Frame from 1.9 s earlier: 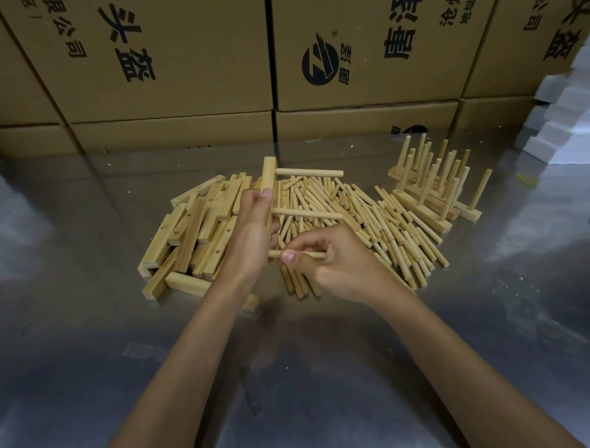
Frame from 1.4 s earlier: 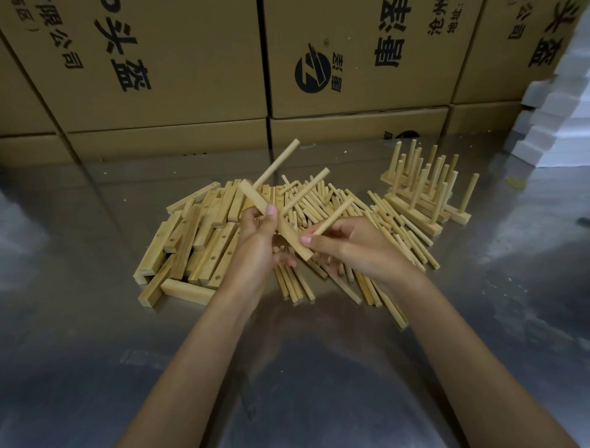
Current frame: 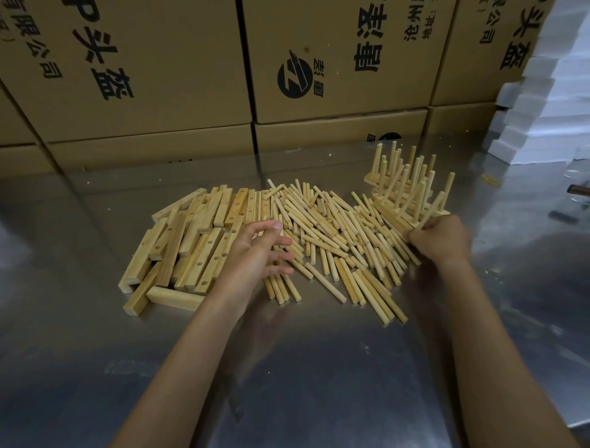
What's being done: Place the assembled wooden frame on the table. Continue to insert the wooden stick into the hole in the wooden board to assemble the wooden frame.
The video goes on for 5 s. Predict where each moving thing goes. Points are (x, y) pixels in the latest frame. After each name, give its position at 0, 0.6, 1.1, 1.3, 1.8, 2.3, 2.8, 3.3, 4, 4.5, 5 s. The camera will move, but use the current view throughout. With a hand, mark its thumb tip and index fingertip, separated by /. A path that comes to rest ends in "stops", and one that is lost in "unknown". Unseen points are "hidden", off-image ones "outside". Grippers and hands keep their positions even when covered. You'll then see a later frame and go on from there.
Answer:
wooden board with two dowels fitted: (397, 220) (396, 221) (396, 216) (395, 210) (393, 200) stops
round wooden stick: (431, 212) (431, 213) (426, 202) (426, 200) (422, 186) stops
wooden board with three holes: (189, 301) (189, 301) (189, 301) (189, 301) (189, 301) (189, 301) (197, 307) (256, 218) (238, 226) (227, 245) (243, 263)
round wooden stick: hidden hidden hidden hidden hidden hidden hidden hidden (296, 265) (297, 265) (286, 228)
left hand: (280, 223)/(279, 220) (277, 225)/(278, 221) (275, 226)/(278, 222) (273, 226)/(277, 222) (265, 226)/(271, 221) (252, 226)/(246, 211) (201, 217)/(208, 209) (239, 205)/(215, 200) (236, 207)/(240, 195) (234, 206)/(249, 222) (259, 222)/(275, 207)
right hand: (408, 234)/(414, 239) (407, 236)/(415, 242) (413, 227)/(418, 231) (413, 221)/(426, 224) (412, 209)/(428, 212) (333, 229)/(331, 229) (221, 312)/(232, 302) (272, 241)/(285, 239) (316, 235)/(309, 236) (299, 259)/(304, 262) (295, 235)/(279, 222)

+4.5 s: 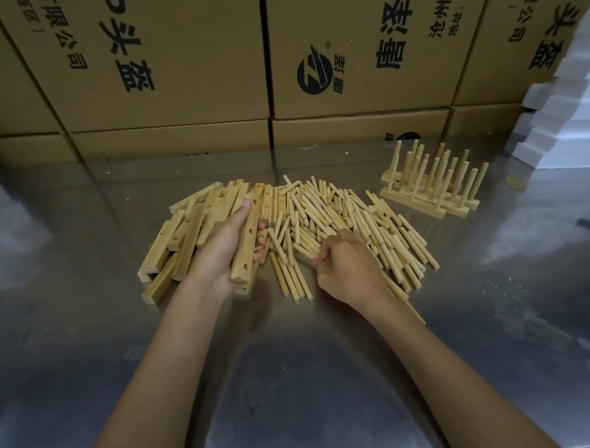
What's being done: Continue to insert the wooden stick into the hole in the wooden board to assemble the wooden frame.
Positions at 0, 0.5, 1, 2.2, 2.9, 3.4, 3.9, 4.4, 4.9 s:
wooden board with three holes: (246, 238) (262, 257) (266, 260) (281, 242) (242, 233) (246, 233) (267, 238) (270, 237) (273, 242)
round wooden stick: (313, 262) (306, 224) (307, 229) (325, 219) (274, 194) (281, 196) (307, 207) (311, 207) (318, 218)
round wooden stick: (302, 280) (302, 280) (302, 280) (302, 280) (311, 284) (303, 241) (296, 238) (296, 236) (301, 245)
left hand: (253, 200)/(267, 217) (278, 217)/(294, 203) (291, 217)/(303, 198) (290, 214)/(307, 231) (240, 207)/(264, 224) (243, 214)/(271, 226) (269, 217)/(279, 247) (274, 213)/(285, 202) (279, 217)/(289, 197)
right hand: (315, 257)/(320, 259) (314, 232)/(299, 218) (314, 231)/(302, 226) (335, 208)/(320, 214) (308, 278)/(299, 282) (308, 243)/(304, 243) (296, 243)/(287, 230) (302, 239)/(297, 232) (295, 243)/(292, 251)

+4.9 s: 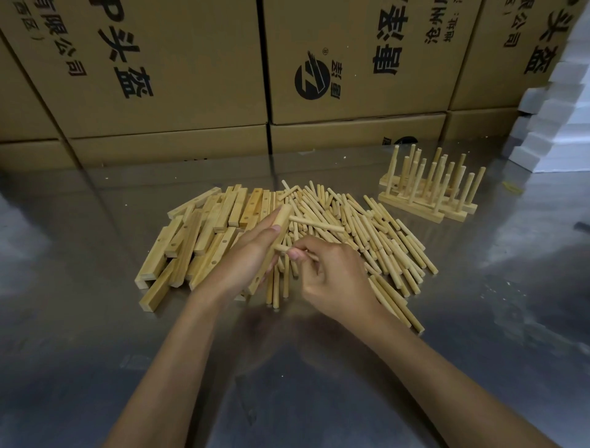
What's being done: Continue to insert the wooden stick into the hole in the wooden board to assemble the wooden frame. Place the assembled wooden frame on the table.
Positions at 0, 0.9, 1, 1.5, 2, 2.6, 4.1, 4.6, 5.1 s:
wooden board with three holes: (271, 248) (271, 251) (273, 246) (244, 234) (253, 239) (257, 237) (257, 226) (260, 217) (359, 205)
round wooden stick: (316, 224) (320, 235) (322, 231) (280, 206) (291, 213) (293, 202) (293, 191) (251, 166) (343, 163)
round wooden stick: (298, 252) (296, 258) (290, 253) (280, 233) (289, 239) (292, 226) (294, 225) (283, 186) (374, 175)
round wooden stick: (365, 338) (365, 338) (365, 338) (361, 328) (335, 285) (289, 260) (293, 263) (315, 210) (405, 191)
left hand: (277, 223)/(286, 203) (282, 228)/(292, 209) (284, 224)/(292, 201) (245, 211)/(245, 197) (253, 216)/(253, 203) (256, 219)/(263, 208) (254, 202)/(260, 196) (254, 205)/(255, 202) (277, 212)/(272, 207)
right hand: (293, 249)/(290, 257) (288, 252)/(295, 276) (291, 248)/(292, 277) (337, 300)/(359, 306) (332, 276)/(329, 278) (296, 264)/(281, 260) (275, 264)/(276, 264) (289, 241)/(290, 242) (380, 213)/(383, 208)

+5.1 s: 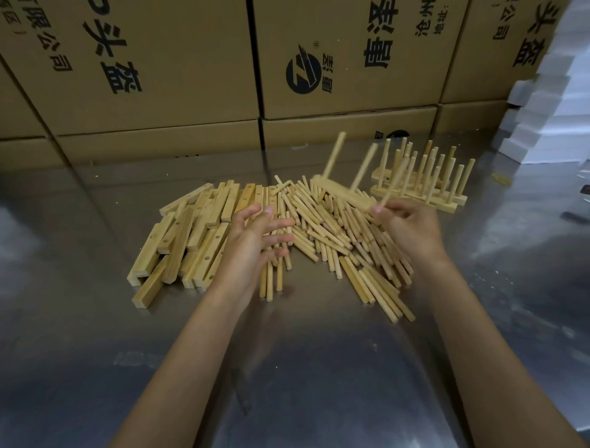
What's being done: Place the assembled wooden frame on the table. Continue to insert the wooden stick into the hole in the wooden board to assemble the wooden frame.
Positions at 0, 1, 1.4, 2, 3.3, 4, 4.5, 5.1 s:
wooden board with three holes: (349, 197) (411, 196) stops
round wooden stick: (334, 155) (400, 167) (395, 167) stops
round wooden stick: (364, 167) (418, 176) stops
round wooden stick: (395, 182) (441, 186) (435, 185) stops
wooden board with three holes: hidden hidden hidden (241, 262) (248, 214) (237, 227) (235, 241) (244, 247)
round wooden stick: hidden hidden hidden hidden hidden (273, 247) (270, 245) (281, 208)
left hand: (269, 206)/(265, 202) (269, 215)/(270, 202) (255, 223)/(261, 208) (209, 223)/(220, 208) (241, 204)/(251, 205) (234, 211)/(247, 201) (232, 212)/(252, 212) (258, 211)/(268, 197)
right hand: (372, 206)/(375, 201) (430, 205)/(436, 210) (432, 210)/(432, 205) (239, 259)/(255, 273) (262, 244)/(266, 224) (303, 233)/(298, 237) (270, 249)/(278, 243) (292, 216)/(281, 199)

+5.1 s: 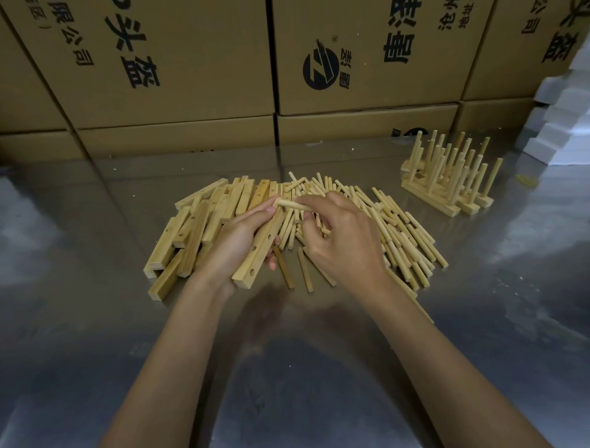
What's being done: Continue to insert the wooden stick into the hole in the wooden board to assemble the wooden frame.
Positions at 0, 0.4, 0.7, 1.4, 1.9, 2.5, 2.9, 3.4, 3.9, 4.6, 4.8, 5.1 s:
round wooden stick: (298, 205) (304, 211) (305, 214) (302, 226) (303, 228) (305, 231) (304, 229) (311, 213) (323, 210) (316, 214) (317, 218) (306, 220)
left hand: (274, 208)/(284, 193) (273, 207)/(283, 196) (274, 210)/(283, 197) (274, 216)/(281, 198) (275, 215)/(281, 196) (277, 220)/(284, 200) (271, 220)/(283, 205) (263, 210)/(272, 198) (283, 217)/(295, 203) (279, 214)/(287, 198) (280, 215)/(286, 200) (275, 212)/(279, 195)
right hand: (308, 214)/(298, 196) (307, 216)/(299, 203) (307, 217)/(299, 208) (302, 223)/(303, 230) (303, 225)/(301, 234) (302, 228)/(299, 239) (300, 227)/(297, 238) (314, 212)/(303, 223) (317, 214)/(317, 210) (312, 214)/(313, 214) (314, 215)/(314, 218) (306, 222)/(307, 223)

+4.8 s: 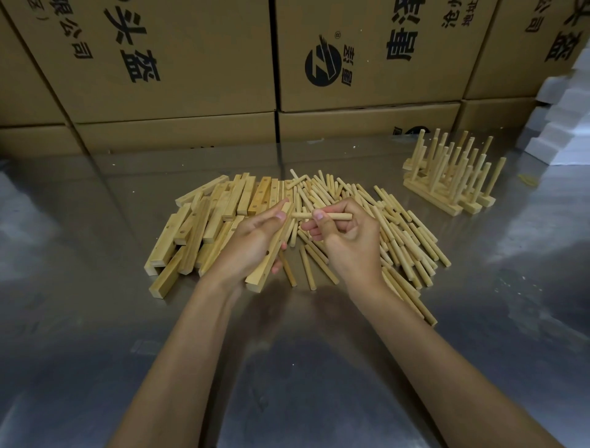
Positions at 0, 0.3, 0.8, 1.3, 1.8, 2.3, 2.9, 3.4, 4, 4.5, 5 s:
wooden board with three holes: (271, 245) (267, 244) (264, 251) (266, 253) (270, 258) (271, 247) (248, 233) (264, 233) (266, 240) (276, 236) (280, 229)
round wooden stick: (322, 216) (310, 217) (301, 226) (305, 234) (309, 237) (322, 222) (280, 190) (305, 197) (310, 213) (324, 212) (326, 202)
round wooden stick: (307, 268) (307, 268) (307, 268) (307, 268) (307, 268) (307, 268) (309, 264) (294, 235) (294, 237) (305, 239) (309, 232)
left hand: (283, 212)/(289, 198) (279, 210)/(282, 192) (281, 218)/(290, 197) (286, 223)/(300, 205) (293, 228)/(306, 206) (281, 225)/(289, 224) (246, 210)/(256, 221) (268, 209)/(278, 221) (273, 211)/(282, 215) (283, 207)/(289, 217) (287, 200)/(290, 195)
right hand: (318, 213)/(318, 216) (310, 220)/(311, 221) (311, 232)/(309, 234) (309, 233)/(304, 249) (317, 240)/(311, 250) (337, 204)/(323, 221) (306, 255)/(315, 270) (294, 239)/(296, 230) (297, 241)/(279, 231) (301, 241)/(292, 240) (301, 232)/(292, 230)

